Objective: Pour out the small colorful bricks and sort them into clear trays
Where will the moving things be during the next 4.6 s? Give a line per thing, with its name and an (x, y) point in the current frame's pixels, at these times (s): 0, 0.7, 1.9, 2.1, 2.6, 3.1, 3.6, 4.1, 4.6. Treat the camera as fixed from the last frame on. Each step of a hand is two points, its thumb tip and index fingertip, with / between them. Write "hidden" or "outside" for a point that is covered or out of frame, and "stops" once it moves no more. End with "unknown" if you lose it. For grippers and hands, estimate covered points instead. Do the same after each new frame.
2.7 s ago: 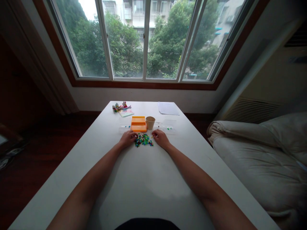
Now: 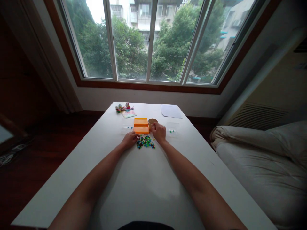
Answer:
right hand: (154, 127)/(154, 125) (157, 135)/(155, 135) (155, 137)/(153, 137) (155, 137)/(153, 137) (155, 137)/(153, 138) (144, 145)/(142, 144) (144, 146)/(142, 145) stops

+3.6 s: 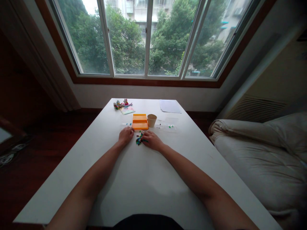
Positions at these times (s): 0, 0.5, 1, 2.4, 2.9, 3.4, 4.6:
right hand: (143, 142)/(141, 141) (142, 143)/(140, 141) (142, 143)/(141, 141) (157, 130)/(157, 129) (158, 130)/(158, 128) (159, 129)/(158, 129) (147, 139)/(144, 137)

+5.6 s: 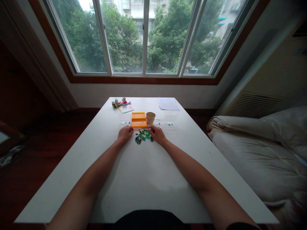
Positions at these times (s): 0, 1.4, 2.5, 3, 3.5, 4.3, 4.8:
small blue brick: (131, 130) (125, 123) hidden hidden hidden hidden hidden
left hand: (132, 131)/(133, 131) (125, 124)/(126, 123) (124, 124)/(123, 121) (128, 128)/(130, 125) (129, 128)/(131, 126) (134, 130)/(137, 130) (137, 134)/(139, 134)
right hand: (149, 131)/(148, 130) (156, 126)/(155, 123) (155, 126)/(154, 124) (155, 127)/(154, 125) (155, 127)/(153, 126) (152, 129)/(150, 130) (151, 130)/(149, 131)

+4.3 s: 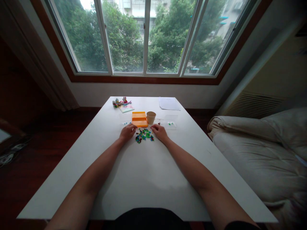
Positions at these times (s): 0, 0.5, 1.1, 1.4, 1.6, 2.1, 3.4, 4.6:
left hand: (135, 129)/(137, 129) (137, 133)/(139, 134) (138, 133)/(138, 134) (141, 137)/(137, 137) (141, 138)/(137, 137) (139, 135)/(137, 136) (136, 139)/(134, 137) (132, 138)/(135, 138)

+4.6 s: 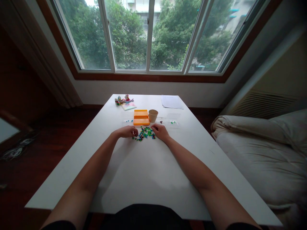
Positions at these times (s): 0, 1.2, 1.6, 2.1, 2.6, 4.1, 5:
left hand: (133, 136)/(137, 136) (139, 143)/(140, 140) (142, 141)/(142, 139) (151, 142)/(150, 143) (145, 135)/(147, 135) (142, 132)/(143, 132) (142, 133)/(143, 131)
right hand: (153, 128)/(151, 129) (153, 128)/(151, 129) (153, 128)/(152, 129) (153, 128)/(151, 129) (154, 135)/(154, 135) stops

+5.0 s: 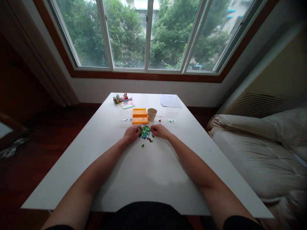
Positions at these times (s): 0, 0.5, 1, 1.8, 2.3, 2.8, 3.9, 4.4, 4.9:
right hand: (153, 132)/(152, 133) (149, 133)/(151, 133) (151, 131)/(151, 131) (149, 130)/(146, 131) (150, 131)/(148, 131) (150, 133)/(145, 134) (156, 127)/(152, 128) (155, 128)/(151, 129) (146, 134)/(142, 131)

